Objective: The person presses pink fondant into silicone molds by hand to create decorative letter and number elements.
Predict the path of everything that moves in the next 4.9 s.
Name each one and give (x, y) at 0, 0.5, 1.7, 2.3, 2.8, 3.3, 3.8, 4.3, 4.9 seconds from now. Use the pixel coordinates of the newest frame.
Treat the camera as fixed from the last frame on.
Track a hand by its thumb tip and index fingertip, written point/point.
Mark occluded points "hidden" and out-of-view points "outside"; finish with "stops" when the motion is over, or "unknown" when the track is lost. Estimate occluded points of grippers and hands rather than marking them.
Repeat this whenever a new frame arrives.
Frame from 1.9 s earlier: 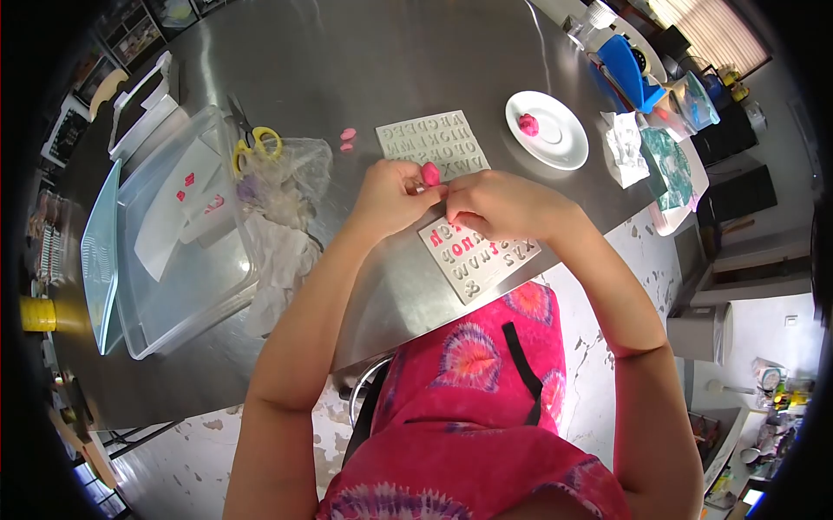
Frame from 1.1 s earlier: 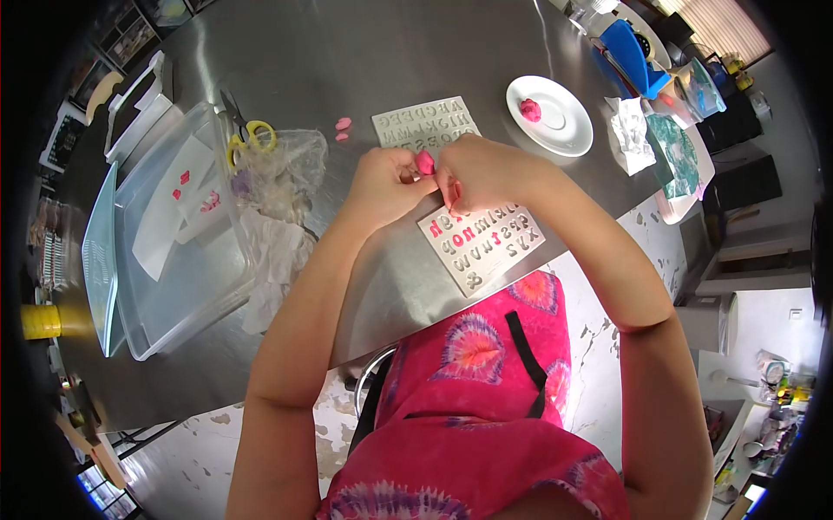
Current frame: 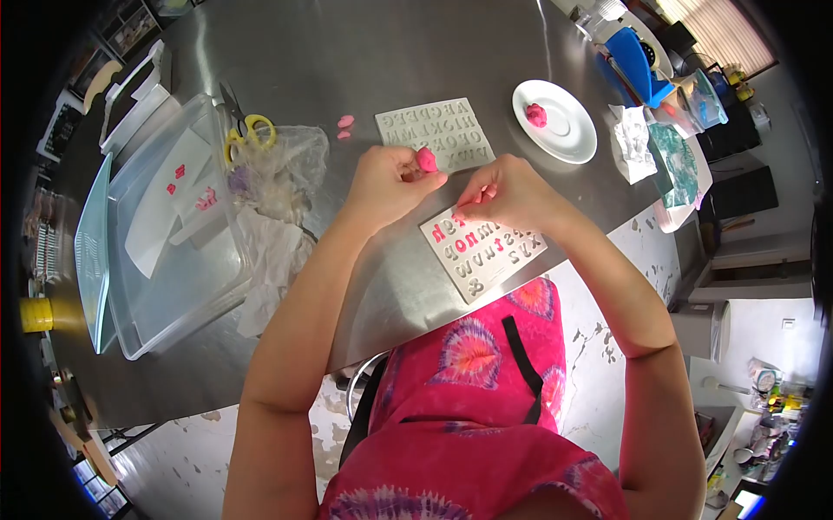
ball of pink fondant: (426, 160) (425, 161) (426, 163) (418, 179) (421, 205) (421, 205) (420, 203) hidden hidden
left hand: (440, 178)/(429, 178) (441, 179)/(428, 179) (440, 180)/(428, 181) (435, 185)/(436, 175) (441, 205)/(444, 196) (437, 209)/(446, 199) (434, 202)/(448, 182) (451, 215)/(451, 200) (450, 215)/(452, 198)
right hand: (464, 216)/(465, 210) (462, 213)/(465, 212) (463, 214)/(463, 210) (466, 210)/(473, 207) (476, 209)/(464, 200) (473, 221)/(462, 216) (455, 214)/(456, 208) (483, 234)/(464, 219) (470, 214)/(464, 207)

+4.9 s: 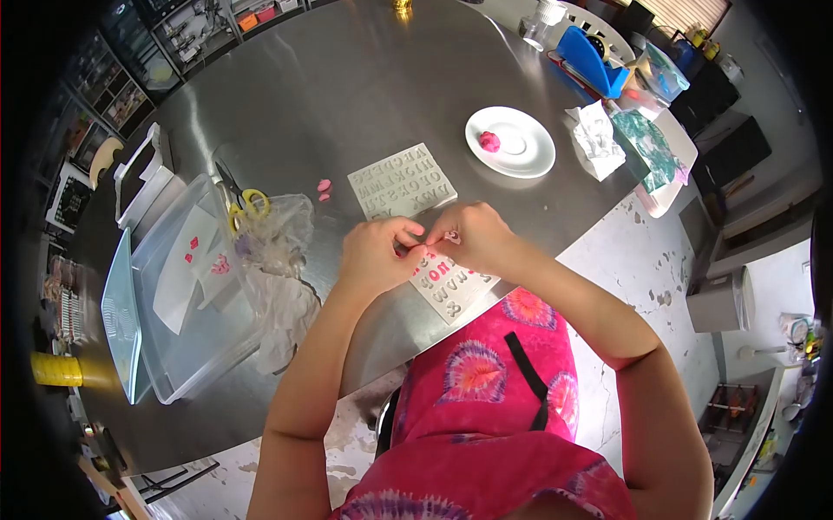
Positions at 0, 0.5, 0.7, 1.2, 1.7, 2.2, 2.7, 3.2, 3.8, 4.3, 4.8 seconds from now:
left hand: (420, 250)/(419, 235) (421, 251)/(418, 236) (424, 252)/(419, 240) (417, 248)/(418, 239) (417, 250)/(415, 239) (417, 249)/(416, 238) (414, 251)/(419, 245) (414, 260)/(425, 256) (408, 253)/(422, 251) (408, 251)/(410, 234) (411, 250)/(409, 232)
right hand: (437, 246)/(431, 241) (442, 255)/(440, 255) (446, 251)/(441, 249) (452, 255)/(447, 248) (433, 261)/(435, 255) (437, 252)/(442, 247) (439, 244)/(441, 242) (438, 244)/(444, 239) (436, 243)/(444, 240) (434, 244)/(438, 243) (432, 250)/(440, 249)

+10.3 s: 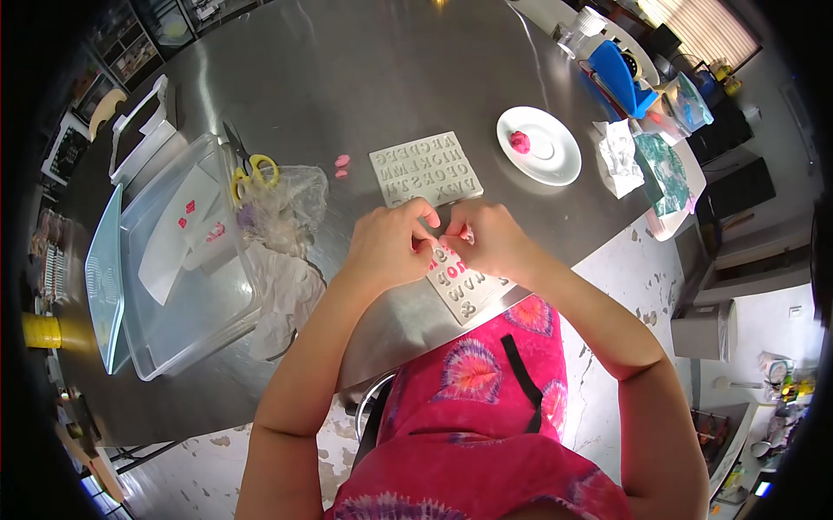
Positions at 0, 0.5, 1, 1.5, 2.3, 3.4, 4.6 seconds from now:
right hand: (447, 244)/(456, 240) (460, 233)/(453, 230) (463, 255)/(451, 251) (454, 243)/(452, 237) (452, 241)/(455, 237) (458, 233)/(460, 227) (516, 268)/(520, 242)

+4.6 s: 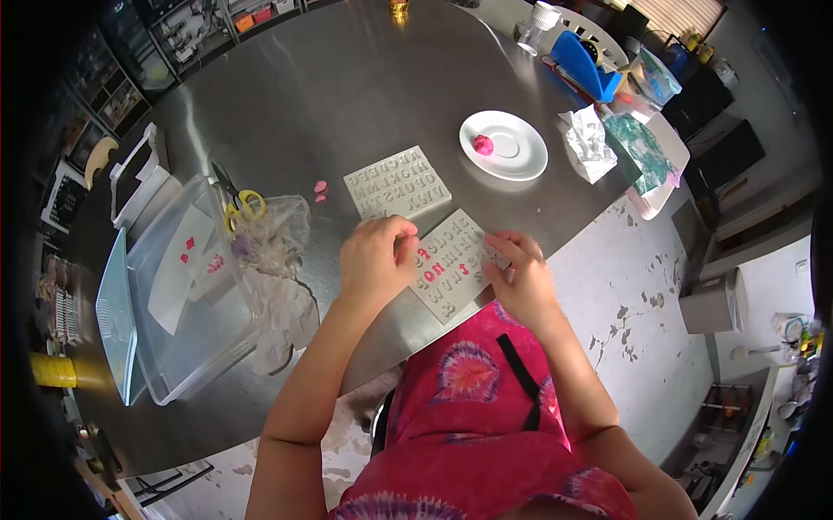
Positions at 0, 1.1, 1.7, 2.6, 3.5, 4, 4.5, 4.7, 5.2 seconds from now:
white silicone lowercase alphabet mold: (454, 266) (423, 260) (411, 268) (408, 269) (415, 271) (414, 309) (421, 290) (425, 292) (427, 263)
pink fondant letter o: (429, 276) (429, 276) hidden hidden (245, 235) (185, 234) stops
left hand: (410, 240)/(408, 233) (409, 294)/(396, 242) (400, 297)/(392, 250) (399, 290)/(370, 235) (394, 288)/(366, 246) (402, 280)/(383, 263) (403, 286)/(389, 258) (405, 285)/(392, 258) (400, 287)/(368, 241)
right hand: (489, 265)/(490, 239) (476, 245)/(464, 242) (403, 292)/(401, 274) (403, 281)/(399, 266) (249, 217)/(252, 217) (189, 229)/(191, 225) (196, 228)/(194, 225) (198, 229)/(195, 226) (216, 203)/(213, 196)

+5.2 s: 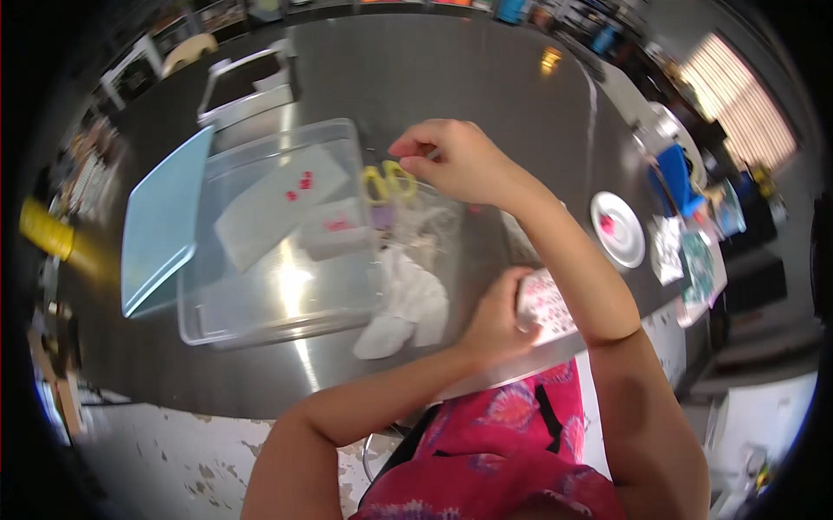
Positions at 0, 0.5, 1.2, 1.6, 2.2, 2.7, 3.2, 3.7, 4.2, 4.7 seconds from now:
white silicone lowercase alphabet mold: (552, 305) (534, 302) (538, 305) (538, 309) (536, 319) stops
pink fondant letter n: hidden (546, 308) (546, 303) (545, 293) (539, 294) (538, 270) (317, 165) stops
left hand: (535, 320)/(527, 271) (535, 324)/(522, 259) (528, 320)/(530, 260) (540, 307)/(538, 288) (536, 300)/(529, 292) (536, 303)/(532, 283) (528, 303)/(527, 268) (533, 311)/(535, 282) (534, 314)/(535, 285) (533, 312)/(532, 278)
right hand: (409, 166)/(403, 156) (547, 318)/(549, 301) (551, 307)/(548, 296) (558, 286)/(546, 284) (553, 292)/(548, 280) (548, 269)/(547, 265) (323, 163)/(326, 158) (317, 161)/(318, 157) (327, 167)/(315, 163) (324, 166)/(319, 163)

